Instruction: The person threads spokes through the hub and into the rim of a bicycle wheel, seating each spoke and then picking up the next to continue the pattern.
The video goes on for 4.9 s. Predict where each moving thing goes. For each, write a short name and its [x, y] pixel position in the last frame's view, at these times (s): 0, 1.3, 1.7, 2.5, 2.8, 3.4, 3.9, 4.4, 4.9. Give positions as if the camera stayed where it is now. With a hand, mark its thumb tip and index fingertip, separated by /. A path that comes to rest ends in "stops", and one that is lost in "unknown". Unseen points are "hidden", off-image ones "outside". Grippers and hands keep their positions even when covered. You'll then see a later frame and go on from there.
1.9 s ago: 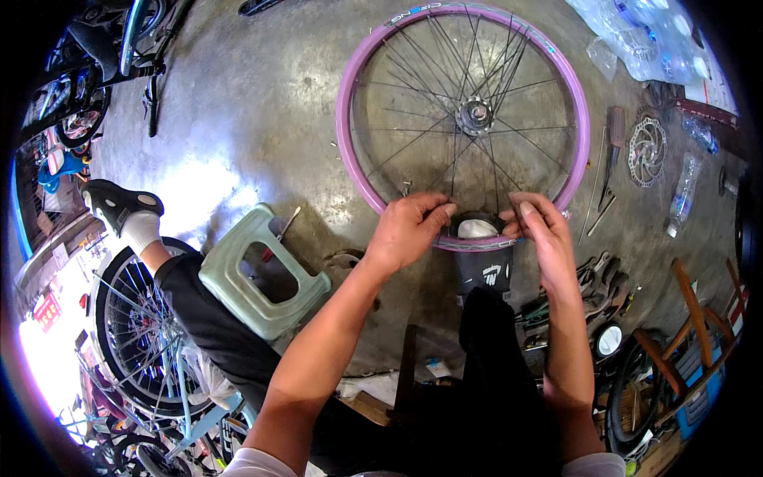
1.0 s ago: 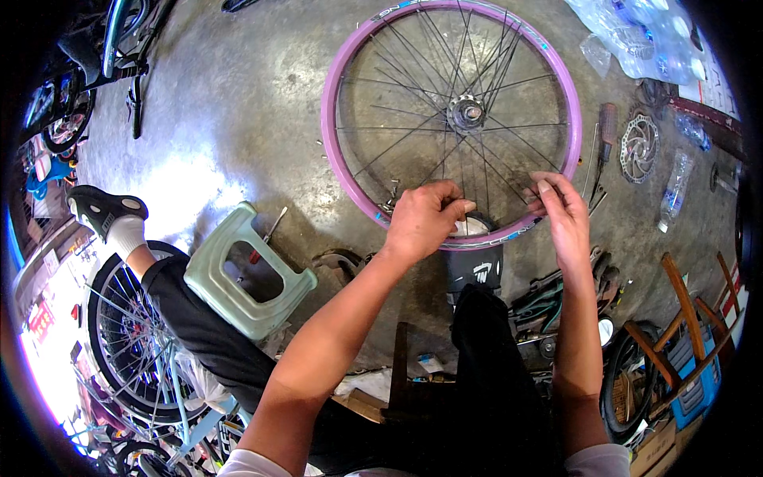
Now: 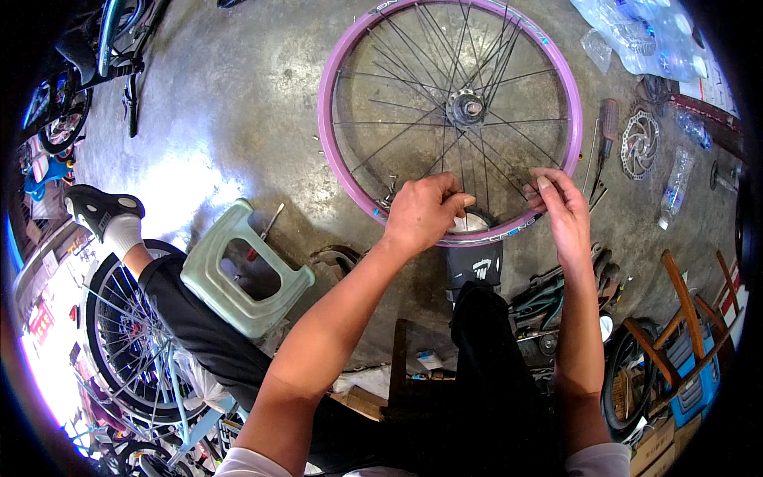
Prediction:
left hand: [467, 198]/[453, 204] [467, 200]/[454, 203] [489, 199]/[473, 209] [433, 198]/[416, 193] [433, 197]/[415, 195] [458, 199]/[442, 203] [464, 198]/[452, 209] stops
right hand: [543, 179]/[532, 172] [546, 178]/[537, 170] [546, 178]/[537, 170] [543, 179]/[534, 172] [543, 179]/[534, 172] [543, 179]/[532, 172] [541, 179]/[531, 172] [546, 184]/[548, 169] [555, 72]/[589, 43]

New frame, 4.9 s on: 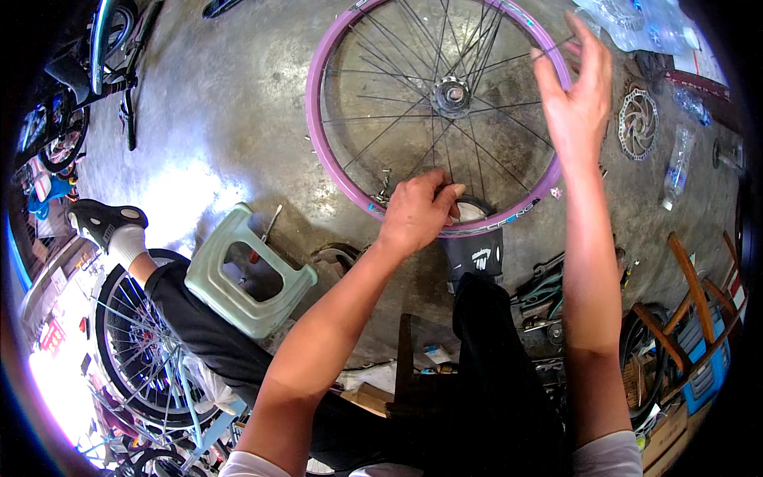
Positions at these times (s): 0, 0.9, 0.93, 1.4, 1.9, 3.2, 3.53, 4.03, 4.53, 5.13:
right hand: [537, 51]/[569, 19] [479, 96]/[471, 97] [479, 97]/[470, 99] [480, 92]/[468, 99] [475, 107]/[455, 110] [454, 126]/[431, 122] [452, 133]/[433, 128] [451, 135]/[425, 133] [454, 128]/[427, 132] [458, 130]/[435, 132]

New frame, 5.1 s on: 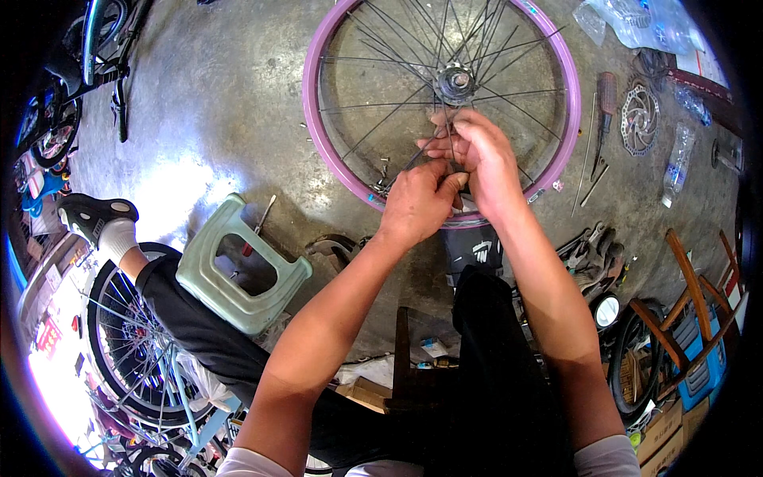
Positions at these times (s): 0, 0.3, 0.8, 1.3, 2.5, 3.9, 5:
left hand: [459, 177]/[450, 186] [458, 176]/[449, 186] [459, 177]/[448, 191] [461, 177]/[450, 192] [464, 177]/[448, 186] [449, 180]/[430, 183] [459, 198]/[457, 194]
right hand: [463, 118]/[439, 119] [454, 125]/[424, 111] [499, 99]/[497, 83] [510, 69]/[502, 60] [466, 167]/[464, 170] [466, 191]/[463, 183] [500, 186]/[495, 175]

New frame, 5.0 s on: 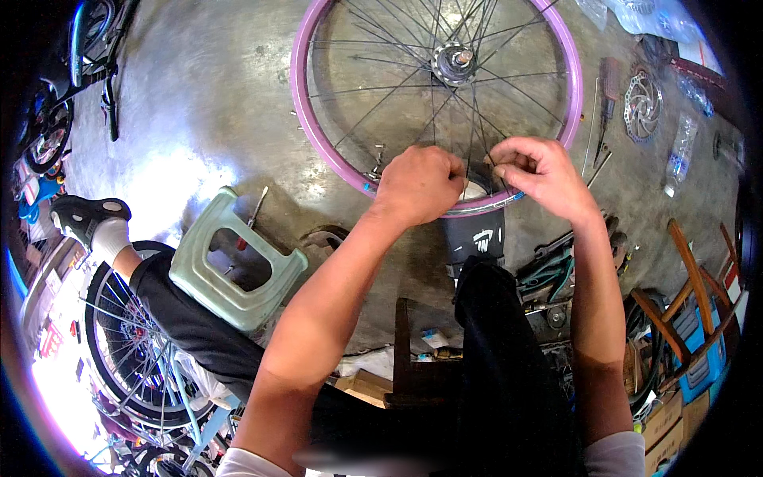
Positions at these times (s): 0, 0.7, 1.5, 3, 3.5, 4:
right hand: [503, 173]/[497, 162] [510, 162]/[503, 151] [515, 164]/[509, 150] stops

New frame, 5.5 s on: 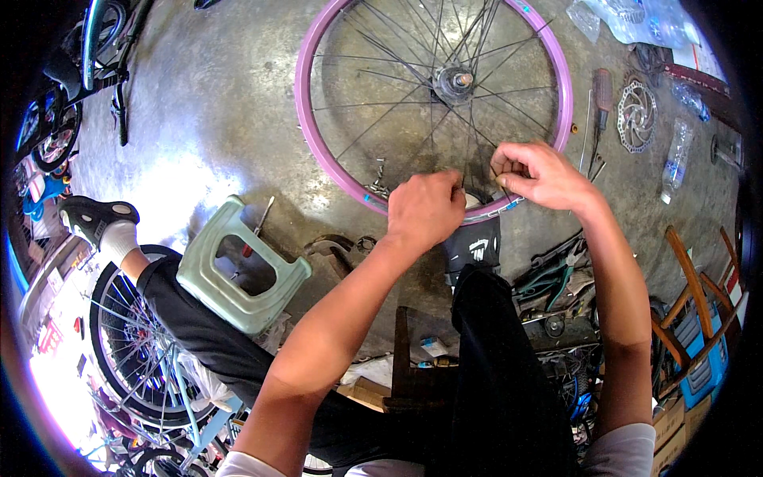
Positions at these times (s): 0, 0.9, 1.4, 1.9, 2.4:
left hand: [459, 194]/[451, 191] [467, 167]/[468, 182] [486, 140]/[502, 153] [482, 144]/[485, 143] [361, 204]/[352, 193]
right hand: [503, 182]/[500, 172] [487, 195]/[490, 187] [476, 221]/[487, 209] [521, 221]/[527, 207] [534, 228]/[532, 218]

